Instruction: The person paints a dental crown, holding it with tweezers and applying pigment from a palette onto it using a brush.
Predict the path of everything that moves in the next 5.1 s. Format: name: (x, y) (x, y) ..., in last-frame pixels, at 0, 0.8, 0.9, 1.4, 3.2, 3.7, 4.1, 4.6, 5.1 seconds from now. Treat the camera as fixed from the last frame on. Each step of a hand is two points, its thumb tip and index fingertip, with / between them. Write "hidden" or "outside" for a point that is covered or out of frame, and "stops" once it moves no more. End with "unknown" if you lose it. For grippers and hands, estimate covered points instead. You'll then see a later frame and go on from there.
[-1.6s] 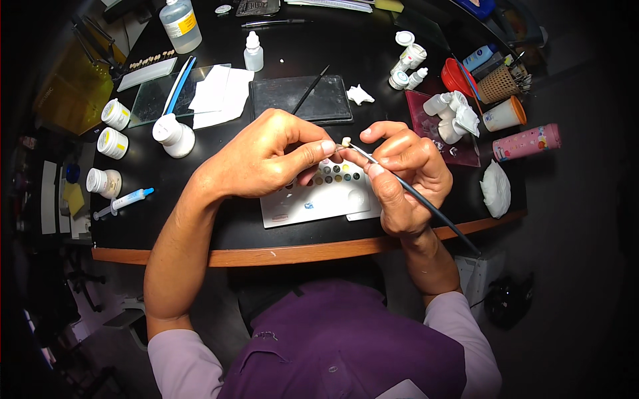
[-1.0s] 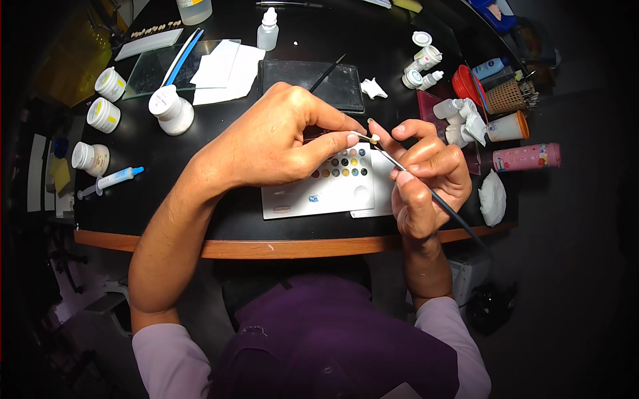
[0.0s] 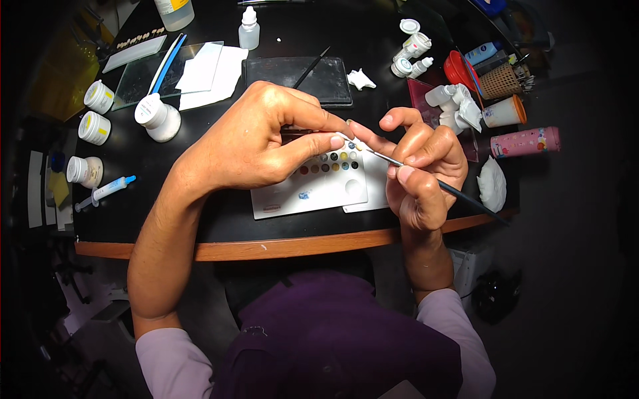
metal tweezers: (324, 132) (313, 134) (313, 134) (312, 133) (314, 134) (314, 136) (315, 134) (314, 134) (265, 73)
dental crown: (360, 146) (357, 149) (357, 149) (355, 147) (351, 149) (350, 150) (353, 150) (355, 151) (296, 71)
long blue-gray paintbrush: (441, 185) (434, 190) (430, 189) (427, 191) (433, 194) (435, 192) (436, 188) (438, 189) (433, 139)
left hand: (333, 141)/(344, 135) (333, 144)/(346, 135) (333, 143)/(346, 136) (333, 141)/(343, 135) (333, 144)/(341, 137) (334, 146)/(345, 140) (333, 145)/(341, 140) (332, 143)/(340, 139) (271, 75)/(269, 73)
right hand: (400, 166)/(414, 161) (395, 167)/(405, 165) (394, 167)/(404, 165) (390, 167)/(400, 165) (396, 171)/(404, 172) (393, 170)/(403, 171) (399, 167)/(407, 165) (401, 166)/(408, 164) (384, 98)/(391, 94)

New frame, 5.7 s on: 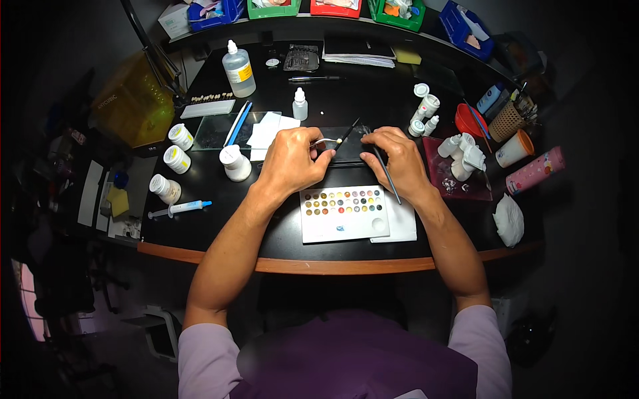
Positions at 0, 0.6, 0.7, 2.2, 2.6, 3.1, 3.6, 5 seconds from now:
metal tweezers: (318, 143) (323, 158) (323, 160) (314, 137) (314, 138) (327, 150) (317, 139) (309, 134)
dental crown: (339, 141) (344, 157) (345, 159) (334, 132) (335, 132) (352, 147) (336, 129) (335, 134)
long blue-gray paintbrush: (382, 165) (390, 192) (391, 192) (384, 171) stops
thin black paintbrush: (345, 136) (345, 136) (345, 136) (345, 136) (345, 136) (361, 145) (420, 137) (438, 233)
black rectangular tray: (341, 146) (346, 164) stops
left hand: (328, 149)/(319, 146) (336, 167)/(325, 162) (336, 168)/(325, 163) (319, 152)/(309, 150) (322, 152)/(313, 150) (337, 160)/(336, 157) (342, 143)/(337, 152) (318, 140)/(317, 136)
right hand: (366, 149)/(368, 139) (374, 180)/(375, 168) (376, 178)/(375, 167) (388, 156)/(366, 139) (387, 153)/(369, 137) (381, 149)/(372, 120) (402, 137)/(399, 132) (426, 222)/(423, 213)

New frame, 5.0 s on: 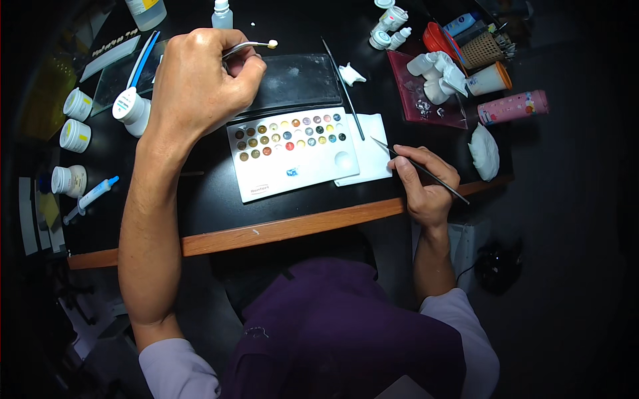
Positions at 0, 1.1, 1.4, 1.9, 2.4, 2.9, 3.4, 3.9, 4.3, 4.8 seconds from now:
metal tweezers: (235, 49) (230, 50) (233, 49) (230, 51) (238, 50) (273, 54) (287, 8) (331, 22) (336, 40) (339, 39)
dental crown: (273, 44) (267, 44) (269, 44) (267, 46) (274, 46) (300, 52) outside outside outside (346, 5)
thin black paintbrush: (423, 171) (396, 182) (398, 184) (400, 184) (405, 182) (417, 182) (365, 105) (366, 102) (376, 93) (377, 90)
left hand: (247, 54)/(246, 50) (242, 59)/(237, 53) (245, 56)/(240, 50) (242, 60)/(241, 54) (245, 54)/(242, 51) (257, 69)/(254, 65) (285, 13)/(311, 14) (328, 27)/(334, 4) (107, 31)/(114, 27) (157, 16)/(152, 3)
right hand: (401, 153)/(397, 142) (381, 174)/(383, 169) (379, 179)/(381, 172) (378, 178)/(381, 171) (384, 175)/(387, 170) (409, 174)/(410, 168) (325, 62)/(311, 64) (311, 72)/(309, 59) (318, 62)/(320, 61) (318, 65)/(323, 64)

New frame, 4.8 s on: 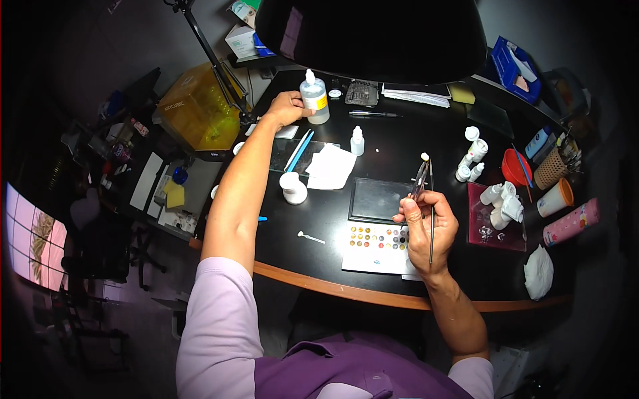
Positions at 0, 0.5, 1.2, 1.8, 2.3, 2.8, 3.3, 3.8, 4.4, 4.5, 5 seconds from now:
metal tweezers: (418, 182) (419, 184) (425, 187) (433, 168) (427, 166) (405, 170) (368, 165) (380, 176) (375, 183) stops
dental crown: (424, 157) (425, 158) (433, 162) (440, 138) (431, 135) (401, 143) (381, 150) (394, 172) (388, 164) stops
thin black paintbrush: (432, 219) (433, 220) (434, 231) (442, 219) (440, 210) (422, 220) (457, 208) (456, 207) (435, 222) (435, 222) (441, 214)
tooth shade guide tab: hidden hidden hidden (310, 129) (382, 187) (384, 186) (386, 185) (389, 188) (397, 197) (396, 199) (404, 196)
left hand: (307, 112)/(303, 97) (287, 120)/(291, 115) (286, 114)/(289, 99) (311, 113)/(304, 114) (381, 175)/(371, 175) (404, 167)/(409, 163) (385, 170)/(372, 175) (384, 189)/(373, 188) (395, 201)/(388, 202) (396, 201)/(388, 203) (401, 203)/(395, 205)
right hand: (403, 198)/(407, 198) (404, 202)/(409, 200) (407, 203)/(409, 202) (420, 185)/(422, 184) (416, 182)/(419, 180) (395, 193)/(397, 186) (453, 177)/(434, 175) (453, 179)/(433, 179) (405, 197)/(406, 188) (405, 197)/(408, 188) (408, 195)/(417, 188)

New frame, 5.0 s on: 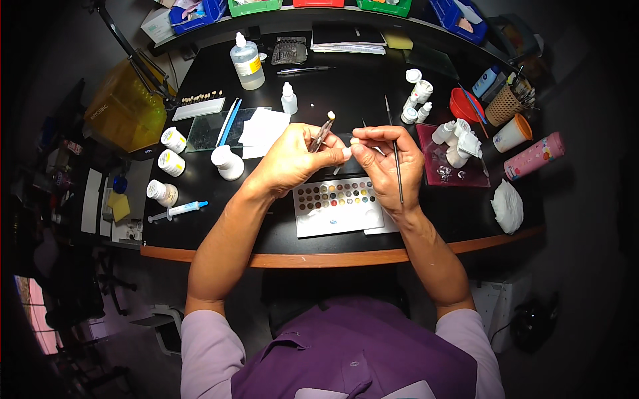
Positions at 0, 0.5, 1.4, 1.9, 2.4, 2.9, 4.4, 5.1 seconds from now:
metal tweezers: (319, 138) (315, 128) (312, 125) (321, 130) (322, 135) (319, 132) (300, 115) (297, 118)
dental crown: (332, 115) (316, 105) (330, 130) (334, 132) (336, 140) (333, 136) (314, 116) (309, 118)
thin black paintbrush: (396, 158) (382, 172) (405, 137) (393, 156) (394, 161) (388, 164) (364, 161) (355, 158)
tooth shade guide tab: (351, 146) (345, 128) (358, 132) (346, 150) (345, 157) (344, 157) (331, 158) (328, 157)
left hand: (349, 153)/(344, 157) (348, 130)/(345, 131) (320, 133)/(320, 112) (317, 131)/(320, 124) (318, 137)/(320, 134) (315, 134)/(315, 129) (298, 118)/(293, 129) (295, 119)/(288, 130)
right hand: (356, 143)/(364, 134) (341, 155)/(346, 147) (370, 141)/(369, 138) (359, 162)/(359, 157) (359, 167)/(358, 161) (360, 161)/(359, 159) (343, 171)/(344, 170) (334, 174)/(336, 174)

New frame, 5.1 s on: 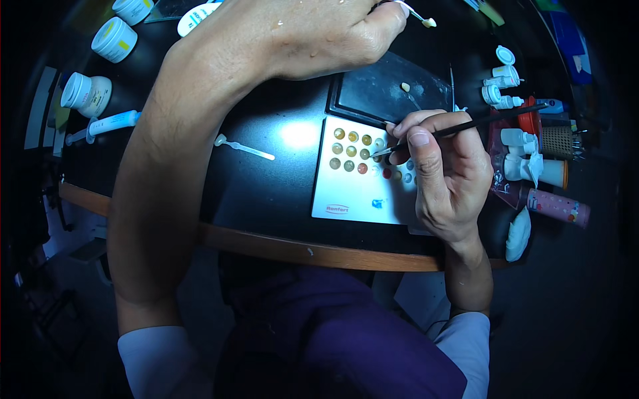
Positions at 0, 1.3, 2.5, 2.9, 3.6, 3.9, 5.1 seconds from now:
metal tweezers: (405, 7) (396, 23) (434, 119) (433, 118) stops
dental crown: (429, 22) (422, 41) (441, 137) (440, 135) (438, 135) stops
thin black paintbrush: (459, 127) (493, 138) (492, 229) (489, 226) (491, 227) (491, 225) (484, 227)
tooth shade guide tab: (411, 97) (424, 100) hidden hidden hidden hidden hidden
left hand: (401, 6)/(366, 17) (385, 24)/(384, 19) (417, 112)/(448, 107) (416, 111)/(446, 105) (417, 110)/(443, 104) (416, 110)/(443, 103) (416, 112)/(435, 102)
right hand: (414, 131)/(409, 129) (462, 132)/(448, 127) (462, 174)/(486, 188) (459, 172)/(484, 186) (461, 170)/(484, 183) (461, 170)/(483, 184) (454, 175)/(475, 186)

